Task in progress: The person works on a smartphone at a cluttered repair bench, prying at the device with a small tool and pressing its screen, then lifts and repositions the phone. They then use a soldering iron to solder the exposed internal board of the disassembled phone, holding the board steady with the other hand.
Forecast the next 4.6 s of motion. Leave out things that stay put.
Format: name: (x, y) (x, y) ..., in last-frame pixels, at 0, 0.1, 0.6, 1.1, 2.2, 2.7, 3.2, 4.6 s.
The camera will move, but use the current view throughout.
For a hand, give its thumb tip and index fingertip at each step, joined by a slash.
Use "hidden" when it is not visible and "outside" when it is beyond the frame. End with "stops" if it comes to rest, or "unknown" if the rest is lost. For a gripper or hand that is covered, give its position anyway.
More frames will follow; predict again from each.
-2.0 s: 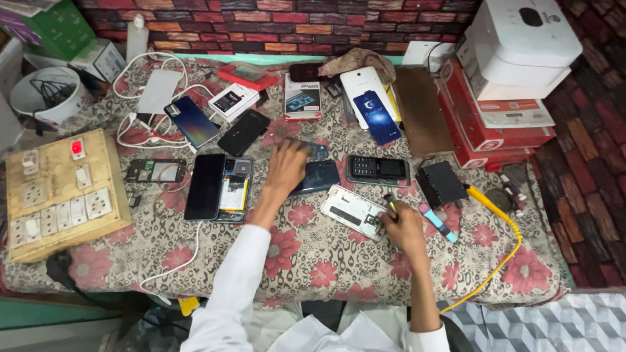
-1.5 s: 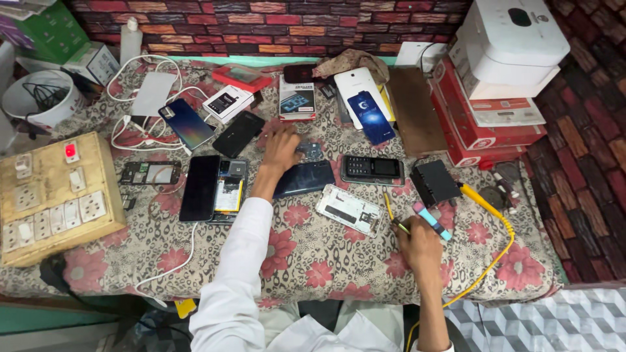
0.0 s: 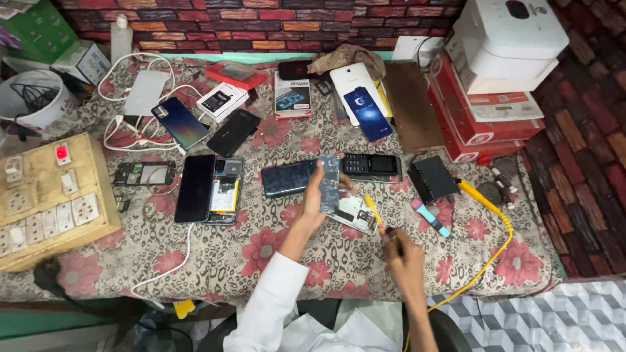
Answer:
blue phone circuit board: (330, 184) (337, 181) (340, 214) (341, 193) (349, 206) (333, 222) (335, 208) (338, 223)
yellow and pink toothbrush: (382, 228) (386, 229) (399, 228) (381, 225) (376, 229) (366, 251) (390, 236) (357, 258)
black and green precision screwdriver: (395, 242) (396, 240) (406, 234) (389, 234) (385, 242) (393, 247) (400, 252) (354, 275)
left hand: (319, 158)/(345, 151) (347, 184)/(347, 173) (343, 226)/(340, 205) (335, 163)/(363, 161) (347, 171)/(381, 187) (339, 168)/(366, 180) (343, 177)/(337, 171) (334, 234)/(332, 214)
right hand: (386, 238)/(385, 241) (385, 239)/(388, 238) (400, 240)/(405, 224) (388, 237)/(384, 219) (385, 248)/(383, 236) (372, 268)/(366, 250) (393, 249)/(396, 247) (356, 289)/(358, 254)

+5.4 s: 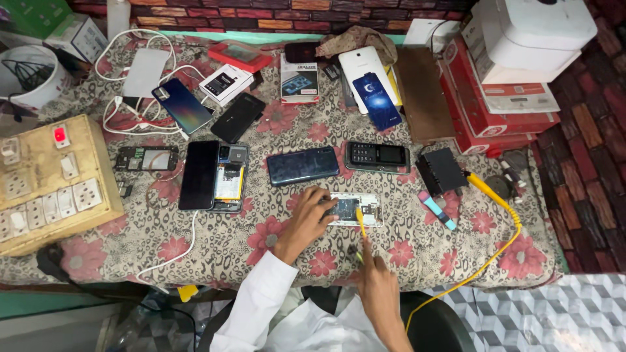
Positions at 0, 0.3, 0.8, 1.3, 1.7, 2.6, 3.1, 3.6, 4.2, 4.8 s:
blue phone circuit board: (338, 208) (338, 207) (333, 207) (334, 208) (335, 206) (338, 212) (349, 214) stops
yellow and pink toothbrush: (366, 242) (361, 245) (370, 232) (357, 225) (335, 231) (377, 233) (349, 238) (350, 241) (368, 244) (361, 231)
black and green precision screwdriver: (360, 257) (356, 260) (366, 243) (353, 238) (333, 248) (378, 254) (347, 255) (349, 261) (369, 261) (358, 246)
left hand: (336, 220)/(336, 201) (337, 220)/(336, 200) (315, 219)/(310, 197) (313, 220)/(311, 199) (314, 219)/(313, 198) (319, 220)/(313, 205) (329, 221)/(325, 205) (330, 223)/(328, 212) (329, 215)/(329, 211) (332, 226)/(327, 212)
right hand: (360, 272)/(369, 236) (358, 271)/(364, 237) (372, 255)/(373, 228) (357, 251)/(356, 221) (340, 254)/(337, 227) (378, 259)/(380, 234) (354, 265)/(350, 238) (356, 270)/(353, 240) (368, 271)/(368, 245) (363, 259)/(363, 232)

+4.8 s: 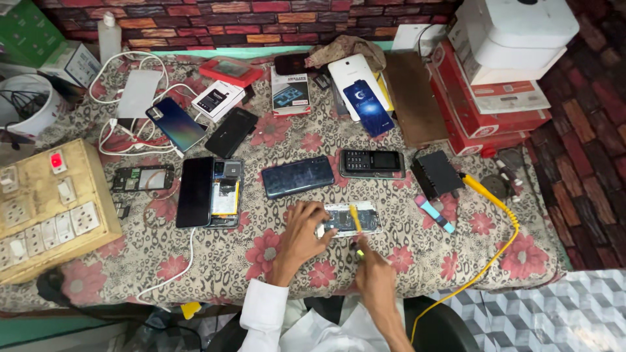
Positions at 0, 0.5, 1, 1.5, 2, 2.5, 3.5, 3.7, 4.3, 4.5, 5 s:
blue phone circuit board: (348, 220) (349, 221) (348, 218) (348, 218) (348, 216) (341, 207) (347, 211) (345, 218) stops
yellow and pink toothbrush: (362, 238) (347, 247) (340, 249) (369, 243) (396, 241) (352, 244) (398, 248) (397, 248) (338, 241) (316, 233) (275, 205)
black and green precision screwdriver: (360, 253) (346, 263) (340, 267) (370, 256) (406, 261) (359, 263) (405, 271) (407, 274) (361, 260) (345, 257) (344, 249)
left hand: (332, 234)/(326, 221) (333, 233)/(325, 219) (330, 230)/(324, 217) (333, 233)/(324, 219) (333, 227)/(328, 216) (332, 224)/(326, 197) (323, 222)/(334, 210) (318, 221)/(331, 215) (337, 237)/(341, 236) (316, 218)/(325, 233) (278, 213)/(268, 197)
right hand: (366, 266)/(364, 238) (353, 272)/(348, 252) (351, 275)/(345, 246) (369, 267)/(367, 254) (398, 260)/(396, 255) (359, 267)/(355, 245) (396, 265)/(402, 246) (398, 265)/(403, 247) (351, 258)/(351, 267) (336, 254)/(341, 265) (345, 259)/(341, 238)

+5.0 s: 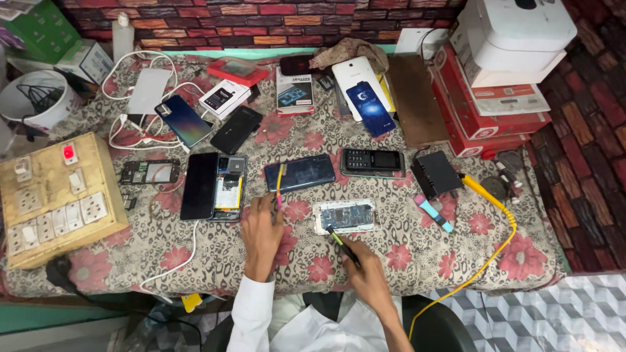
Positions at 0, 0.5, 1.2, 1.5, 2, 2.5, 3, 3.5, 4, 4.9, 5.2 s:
yellow and pink toothbrush: (278, 200) (279, 204) (266, 222) stops
black and green precision screwdriver: (344, 247) (345, 248) (337, 244) (324, 239) (303, 228) (302, 229) (304, 211) (315, 206) (311, 210) (314, 215) (314, 215)
yellow soldering iron: (477, 189) (477, 189) (477, 189) (477, 189) (477, 189) (486, 194) (496, 224) (405, 221) stops
left hand: (280, 210)/(271, 195) (278, 208)/(276, 197) (331, 231)/(333, 221) (313, 224)/(314, 218) (282, 213)/(292, 213) (281, 214)/(291, 213) (281, 204)/(290, 203) (305, 197)/(306, 198) (313, 207)/(319, 205) (316, 210)/(320, 212) (316, 211)/(320, 211)
right hand: (345, 257)/(342, 236) (345, 260)/(342, 239) (337, 256)/(336, 241) (380, 235)/(379, 224) (482, 197)/(494, 190) (486, 180)/(488, 180) (510, 221)/(496, 218) (391, 210)/(391, 211) (394, 212)/(394, 218) (387, 216)/(386, 221) (388, 216)/(388, 221)

